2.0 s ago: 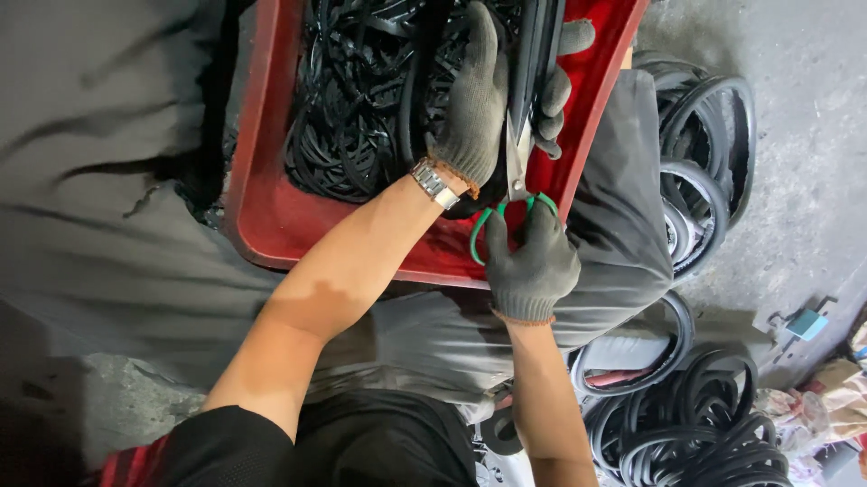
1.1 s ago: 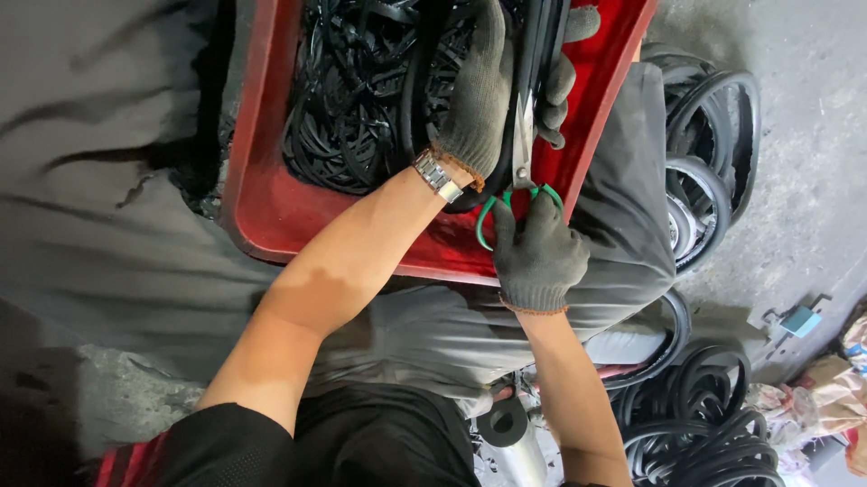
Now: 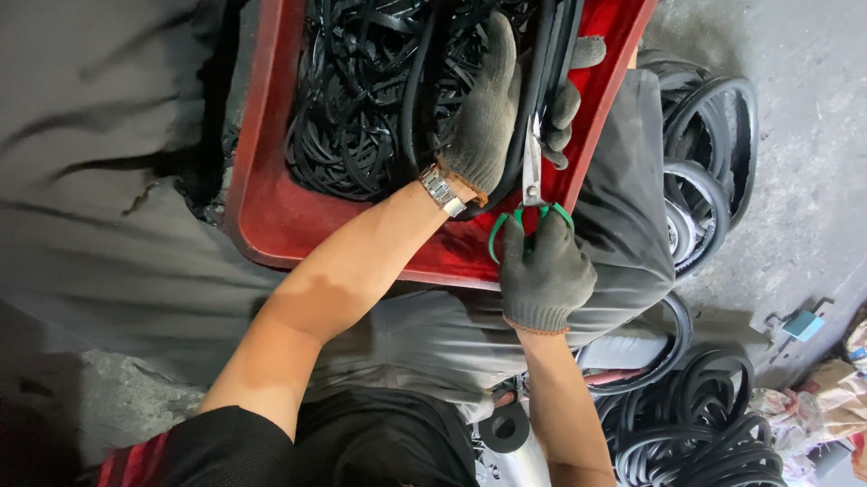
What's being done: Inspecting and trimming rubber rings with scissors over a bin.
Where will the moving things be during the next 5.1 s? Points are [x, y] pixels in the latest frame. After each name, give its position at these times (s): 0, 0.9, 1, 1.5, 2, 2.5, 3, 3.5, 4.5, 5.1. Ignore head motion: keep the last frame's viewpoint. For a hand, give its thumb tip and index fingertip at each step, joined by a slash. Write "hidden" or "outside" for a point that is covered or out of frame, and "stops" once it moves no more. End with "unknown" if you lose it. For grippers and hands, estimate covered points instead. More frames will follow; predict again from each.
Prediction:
green-handled scissors: [531, 193] [528, 189] [528, 190] [527, 185] [527, 183] [528, 182] [532, 180] [530, 174] [543, 208] [552, 208]
black rubber ring: [542, 81] [542, 81] [544, 82] [539, 79] [540, 76] [542, 74] [543, 73] [541, 72] [566, 104] [548, 79]
left hand: [487, 19]/[592, 53] [500, 40]/[590, 54] [504, 39]/[589, 56] [499, 37]/[583, 56] [503, 46]/[582, 63] [506, 45]/[583, 69] [509, 50]/[582, 74] [507, 50]/[576, 81] [516, 28]/[613, 66] outside/[583, 89]
right hand: [508, 218]/[537, 223] [505, 214]/[533, 227] [505, 214]/[532, 228] [506, 211]/[533, 220] [505, 210]/[537, 224] [506, 212]/[537, 222] [508, 211]/[540, 218] [510, 202]/[538, 216] [508, 231]/[522, 212] [524, 228]/[538, 210]

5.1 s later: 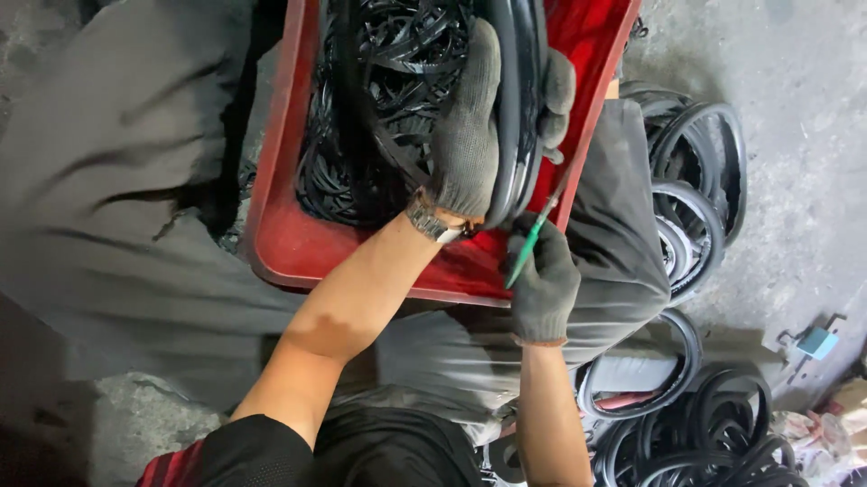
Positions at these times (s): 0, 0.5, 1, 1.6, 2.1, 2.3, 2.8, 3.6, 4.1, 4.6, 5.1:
green-handled scissors: [542, 219] [506, 233] [500, 229] [495, 224] [496, 223] [496, 220] [493, 214] [498, 196] [496, 185] [549, 153] [573, 185]
black rubber ring: [520, 101] [499, 96] [495, 95] [489, 97] [485, 96] [488, 96] [483, 97] [484, 91] [481, 92] [504, 100] [488, 112]
left hand: [467, 29]/[553, 108] [457, 19]/[530, 26] [463, 17]/[527, 26] [453, 20]/[519, 28] [451, 24]/[517, 42] [455, 28]/[514, 63] [444, 32]/[512, 45] [449, 36]/[514, 55] [447, 46]/[508, 59] [472, 63]/[536, 90] [454, 57]/[516, 121]
right hand: [517, 239]/[530, 221] [492, 262]/[514, 252] [481, 253]/[505, 253] [476, 249]/[504, 251] [477, 250]/[506, 257] [478, 247]/[507, 256] [477, 243]/[505, 252] [484, 227]/[509, 229] [484, 213]/[508, 214] [546, 181]/[546, 176] [591, 211]/[555, 207]

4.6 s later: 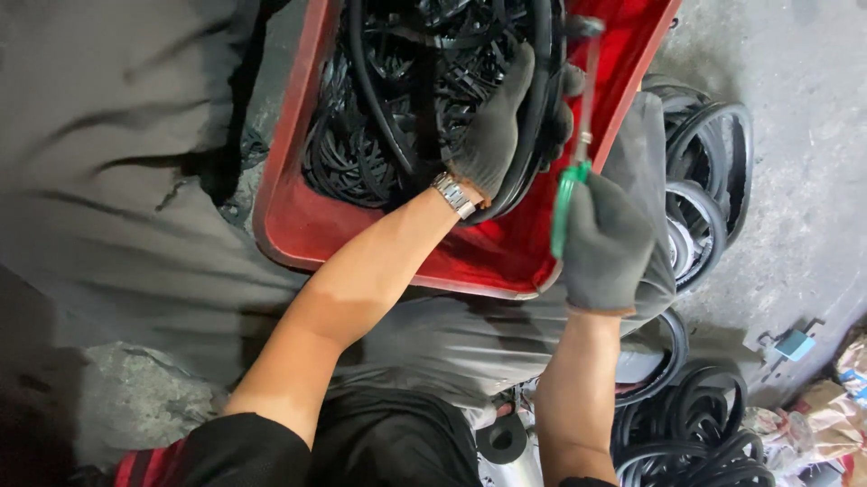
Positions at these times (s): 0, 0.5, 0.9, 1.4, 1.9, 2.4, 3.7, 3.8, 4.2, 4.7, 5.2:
green-handled scissors: [581, 152] [598, 186] [517, 236] [514, 212] [545, 209] [546, 201] [526, 248] [519, 252] [518, 245] [517, 239] [523, 228]
black rubber ring: [543, 92] [526, 103] [524, 104] [521, 102] [524, 106] [527, 111] [508, 110] stops
left hand: [517, 49]/[576, 84] [499, 40]/[553, 115] [496, 46]/[558, 82] [492, 40]/[551, 72] [492, 33]/[547, 72] [497, 52]/[538, 79] [466, 23]/[532, 79] [470, 18]/[531, 75] [469, 25]/[527, 72] [475, 29]/[533, 79] [484, 38]/[542, 90]
right hand: [577, 181]/[574, 176] [614, 215]/[577, 208] [499, 263]/[526, 247] [487, 236]/[525, 238] [526, 238]/[544, 234] [506, 229]/[522, 207] [525, 280]/[535, 260] [513, 283]/[528, 264] [501, 272]/[522, 268] [500, 265]/[524, 261] [507, 257]/[531, 250]

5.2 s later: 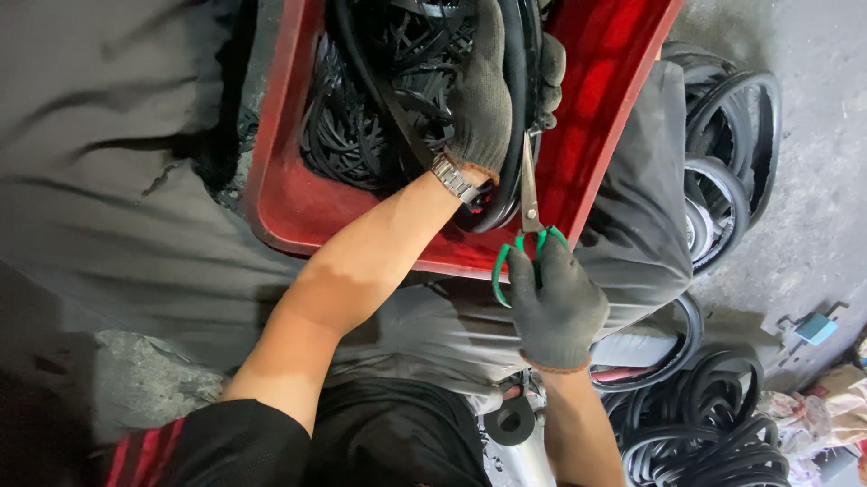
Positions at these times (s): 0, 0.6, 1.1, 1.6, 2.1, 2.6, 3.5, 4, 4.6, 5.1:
green-handled scissors: [531, 219] [522, 216] [532, 217] [534, 225] [534, 218] [532, 214] [538, 223] [539, 196] [537, 183] [549, 182]
left hand: [492, 12]/[555, 69] outside/[545, 58] outside/[544, 67] outside/[542, 56] outside/[548, 56] [479, 6]/[539, 75] [484, 0]/[548, 83] [496, 23]/[559, 75] [487, 24]/[550, 87] [491, 24]/[562, 2]
right hand: [514, 249]/[539, 242] [501, 243]/[528, 242] [515, 249]/[542, 245] [521, 259]/[545, 247] [513, 251]/[545, 250] [511, 247]/[544, 246] [524, 254]/[543, 248] [521, 227]/[548, 218] [518, 217]/[551, 200] [540, 218]/[554, 213]

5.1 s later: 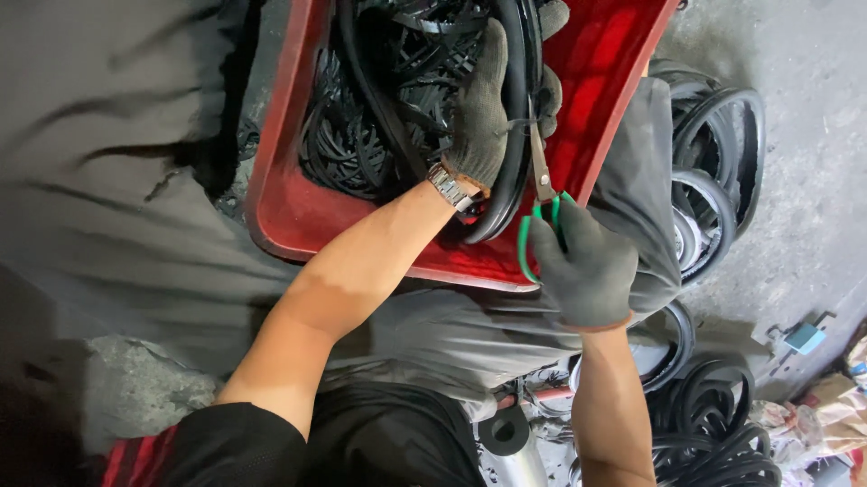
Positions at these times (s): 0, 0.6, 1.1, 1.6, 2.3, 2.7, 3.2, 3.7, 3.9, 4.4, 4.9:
green-handled scissors: [545, 185] [563, 227] [529, 231] [531, 243] [530, 234] [528, 232] [530, 222] [535, 228] [531, 219] [527, 199] [531, 193]
black rubber ring: [522, 97] [512, 106] [500, 106] [516, 111] [512, 113] [509, 116] [510, 115] stops
left hand: [489, 33]/[556, 15] outside/[537, 32] outside/[512, 14] [463, 22]/[548, 80] [471, 34]/[547, 81] [492, 48]/[552, 87] [484, 61]/[549, 92] [464, 26]/[545, 86] [470, 20]/[545, 89] [461, 25]/[543, 90] [458, 28]/[542, 87]
right hand: [536, 221]/[549, 216] [573, 256]/[553, 245] [517, 264]/[538, 250] [518, 277]/[542, 262] [514, 269]/[542, 254] [509, 264]/[540, 262] [514, 255]/[543, 251] [518, 262]/[543, 251] [511, 249]/[540, 242] [508, 234]/[541, 218] [515, 229]/[546, 214]

